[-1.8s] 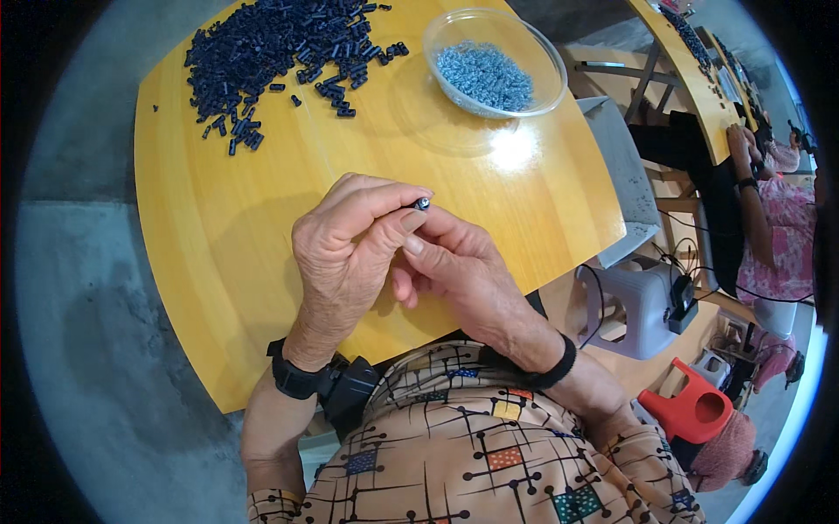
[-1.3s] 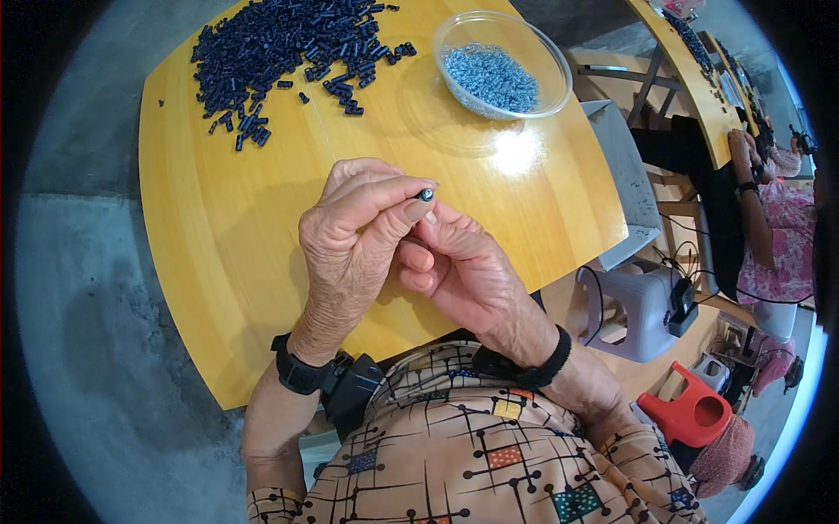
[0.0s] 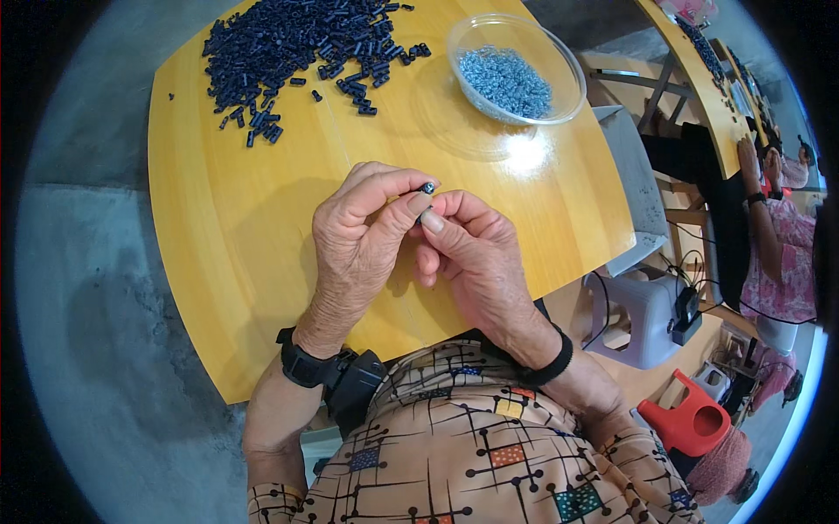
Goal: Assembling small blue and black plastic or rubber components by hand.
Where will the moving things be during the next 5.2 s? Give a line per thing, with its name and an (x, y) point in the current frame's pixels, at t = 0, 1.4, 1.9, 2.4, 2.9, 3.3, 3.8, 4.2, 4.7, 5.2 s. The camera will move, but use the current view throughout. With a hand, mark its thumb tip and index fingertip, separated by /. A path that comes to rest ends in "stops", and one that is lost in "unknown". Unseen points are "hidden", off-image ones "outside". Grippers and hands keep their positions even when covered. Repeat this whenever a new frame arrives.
dark blue flanged plastic tube: (426, 189) (428, 197) (433, 203) (436, 205) (437, 209) (437, 210) (436, 210) (434, 205) stops
dark blue plastic sleeve: hidden (455, 195) (455, 198) (453, 202) (445, 206) (444, 206) (441, 206) (443, 202) (442, 201) (436, 203)
small silvery blue spring: (430, 186) (437, 196) (441, 201) (442, 204) hidden hidden hidden hidden hidden hidden
right hand: (430, 216)/(421, 214) (459, 205)/(452, 178) (459, 207)/(452, 181) (460, 204)/(451, 186) (456, 207)/(449, 190) (454, 209)/(445, 190) (450, 206)/(439, 191) (452, 206)/(441, 190) (447, 204)/(443, 190) (441, 204)/(439, 193)

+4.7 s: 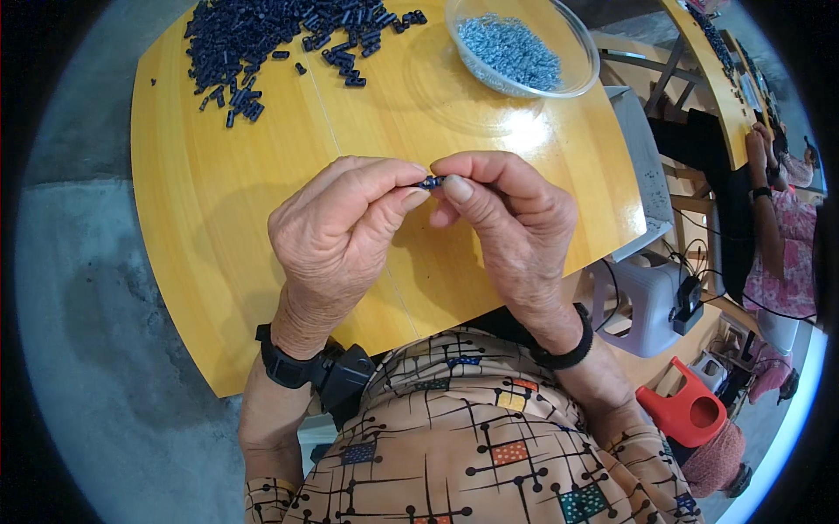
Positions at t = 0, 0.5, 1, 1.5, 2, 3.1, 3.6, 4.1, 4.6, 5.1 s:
dark blue flanged plastic tube: (425, 183) (425, 185) (418, 181) (408, 179) (413, 186) (413, 195) (416, 210) (409, 192) (404, 184) (410, 193)
dark blue plastic sleeve: (439, 181) (432, 182) (424, 180) (423, 182) (422, 187) (426, 196) (431, 211) (427, 198) (420, 193) (425, 199)
left hand: (414, 187)/(405, 170) (413, 185)/(408, 173) (410, 183)/(406, 169) (409, 187)/(400, 167) (411, 189)/(401, 176) (414, 199)/(401, 179) (418, 214)/(408, 191) (414, 197)/(411, 165) (404, 190)/(404, 165) (408, 195)/(405, 173)
right hand: (445, 184)/(440, 168) (438, 184)/(435, 171) (434, 179)/(425, 170) (437, 185)/(432, 171) (433, 187)/(431, 178) (444, 193)/(421, 181) (452, 202)/(431, 194) (449, 197)/(428, 190) (440, 194)/(422, 184) (446, 193)/(427, 183)

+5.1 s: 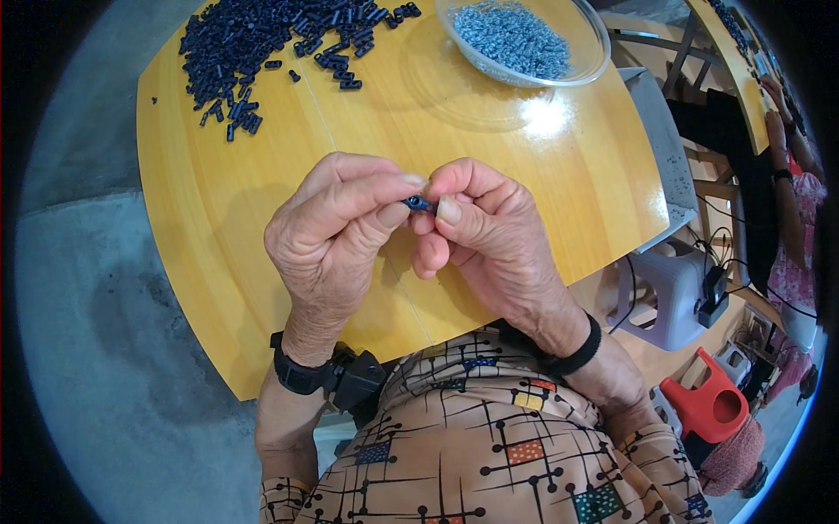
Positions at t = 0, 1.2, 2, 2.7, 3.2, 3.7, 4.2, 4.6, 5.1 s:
dark blue flanged plastic tube: (412, 202) (396, 189) hidden hidden hidden hidden hidden hidden hidden
dark blue plastic sleeve: (427, 207) (409, 192) hidden hidden hidden hidden hidden hidden hidden
left hand: (410, 203)/(405, 181) (403, 199)/(396, 174) (402, 196)/(408, 185) (401, 206)/(441, 144) (406, 202)/(440, 136) (403, 206)/(438, 140) (414, 203)/(446, 138) stops
right hand: (449, 199)/(429, 189) (431, 189)/(420, 197) (433, 218)/(424, 221) (417, 198)/(431, 214) (420, 199)/(434, 203) (423, 197)/(436, 201) (424, 198)/(439, 200) (428, 192)/(447, 191) (429, 196)/(441, 191)

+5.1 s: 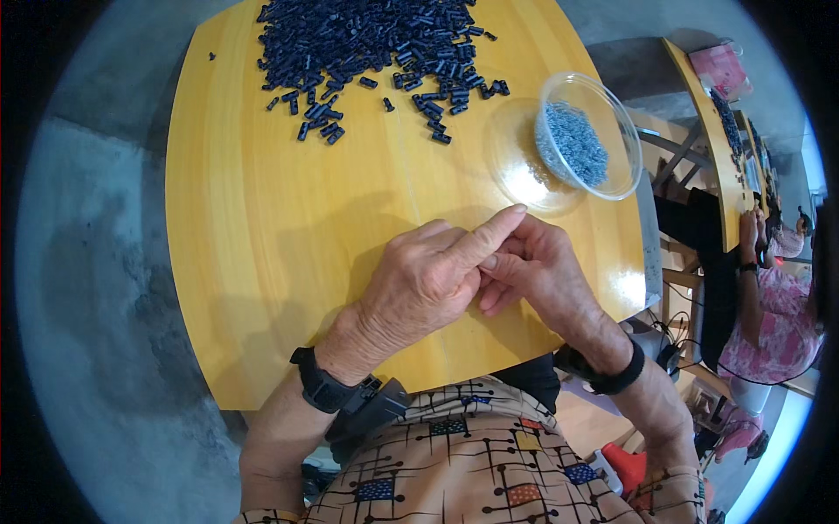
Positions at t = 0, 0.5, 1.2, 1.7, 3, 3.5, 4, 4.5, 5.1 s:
dark blue flanged plastic tube: hidden hidden hidden hidden hidden hidden hidden (497, 302) (476, 193)
left hand: (464, 260)/(516, 211) (466, 260)/(518, 206) (473, 254)/(477, 240) (466, 252)/(461, 256) (464, 257)/(461, 254) (463, 257)/(457, 254) (462, 253)/(460, 247) (490, 288)/(499, 286) (483, 253)/(484, 254)
right hand: (478, 254)/(484, 251) (479, 255)/(484, 252) (481, 249)/(487, 249) (476, 249)/(484, 255) (458, 232)/(447, 180) (455, 238)/(437, 187) (457, 231)/(438, 187) (484, 319)/(492, 273) (525, 266)/(525, 264)

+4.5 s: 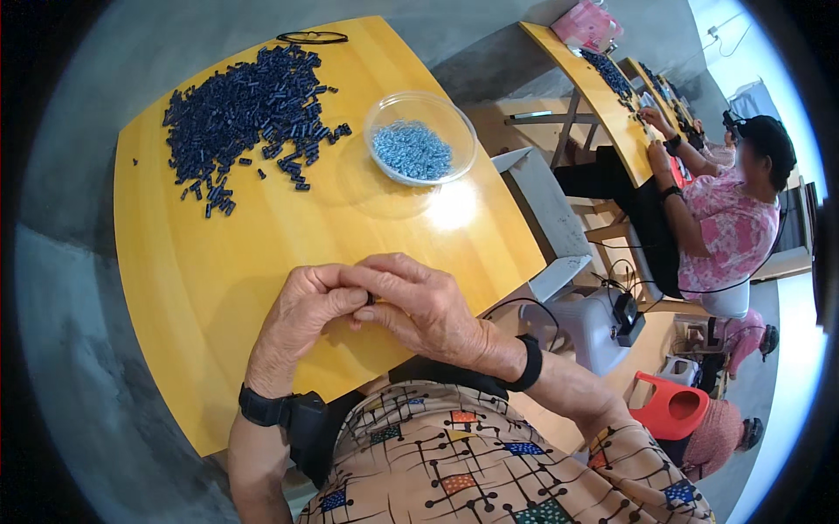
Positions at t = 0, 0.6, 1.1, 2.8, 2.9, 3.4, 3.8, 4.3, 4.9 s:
dark blue flanged plastic tube: (370, 299) (331, 221) (307, 168) hidden hidden hidden hidden hidden hidden
dark blue flanged plastic tube: (261, 173) (261, 173) (261, 173) (261, 173) (261, 173) (258, 185) (316, 235) (328, 249) (335, 251)
dark blue plastic sleeve: hidden hidden hidden (264, 176) (264, 176) (265, 182) (322, 235) (337, 250) hidden
left hand: (363, 290)/(376, 288) (359, 268)/(363, 269) (283, 189)/(280, 176) (254, 189)/(252, 185) (257, 184)/(251, 173) (265, 191)/(255, 184) (311, 241)/(310, 227) (341, 270)/(329, 239) (344, 254)/(335, 247)
right hand: (366, 316)/(352, 275) (399, 267)/(399, 265) (420, 271)/(414, 256) (559, 224)/(559, 211) (560, 228)/(563, 212) (483, 251)/(477, 237) (439, 268)/(434, 255) (433, 261)/(426, 249) (433, 254)/(430, 247)

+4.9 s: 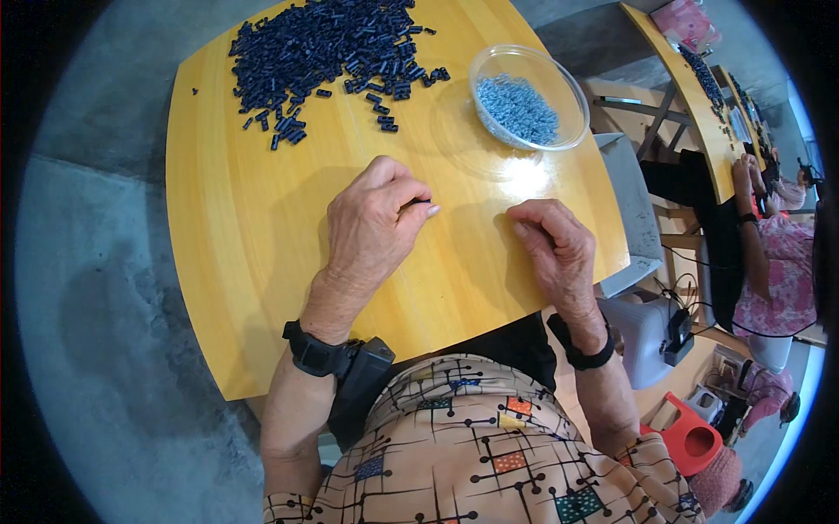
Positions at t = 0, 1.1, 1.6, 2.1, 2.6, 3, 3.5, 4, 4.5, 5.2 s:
dark blue flanged plastic tube: (417, 202) hidden hidden hidden (410, 180) (414, 184) (415, 184) (466, 235) (460, 277) (463, 293)
small silvery blue spring: hidden hidden hidden hidden hidden hidden hidden (505, 226) (475, 272) (484, 280)
left hand: (426, 207)/(418, 198) (416, 190)/(414, 180) (415, 187)/(415, 177) (414, 186)/(415, 173) (416, 190)/(416, 171) (416, 194)/(416, 177) (417, 194)/(418, 178) (467, 247)/(465, 219) (464, 288)/(459, 270) (460, 298)/(459, 283)
right hand: (523, 225)/(521, 217) (530, 125)/(524, 118) (530, 131)/(525, 122) (526, 119)/(526, 113) (542, 103)/(538, 100) (527, 134)/(526, 122) (531, 113)/(531, 116) (512, 224)/(505, 224) (479, 277)/(477, 266) (498, 284)/(487, 273)

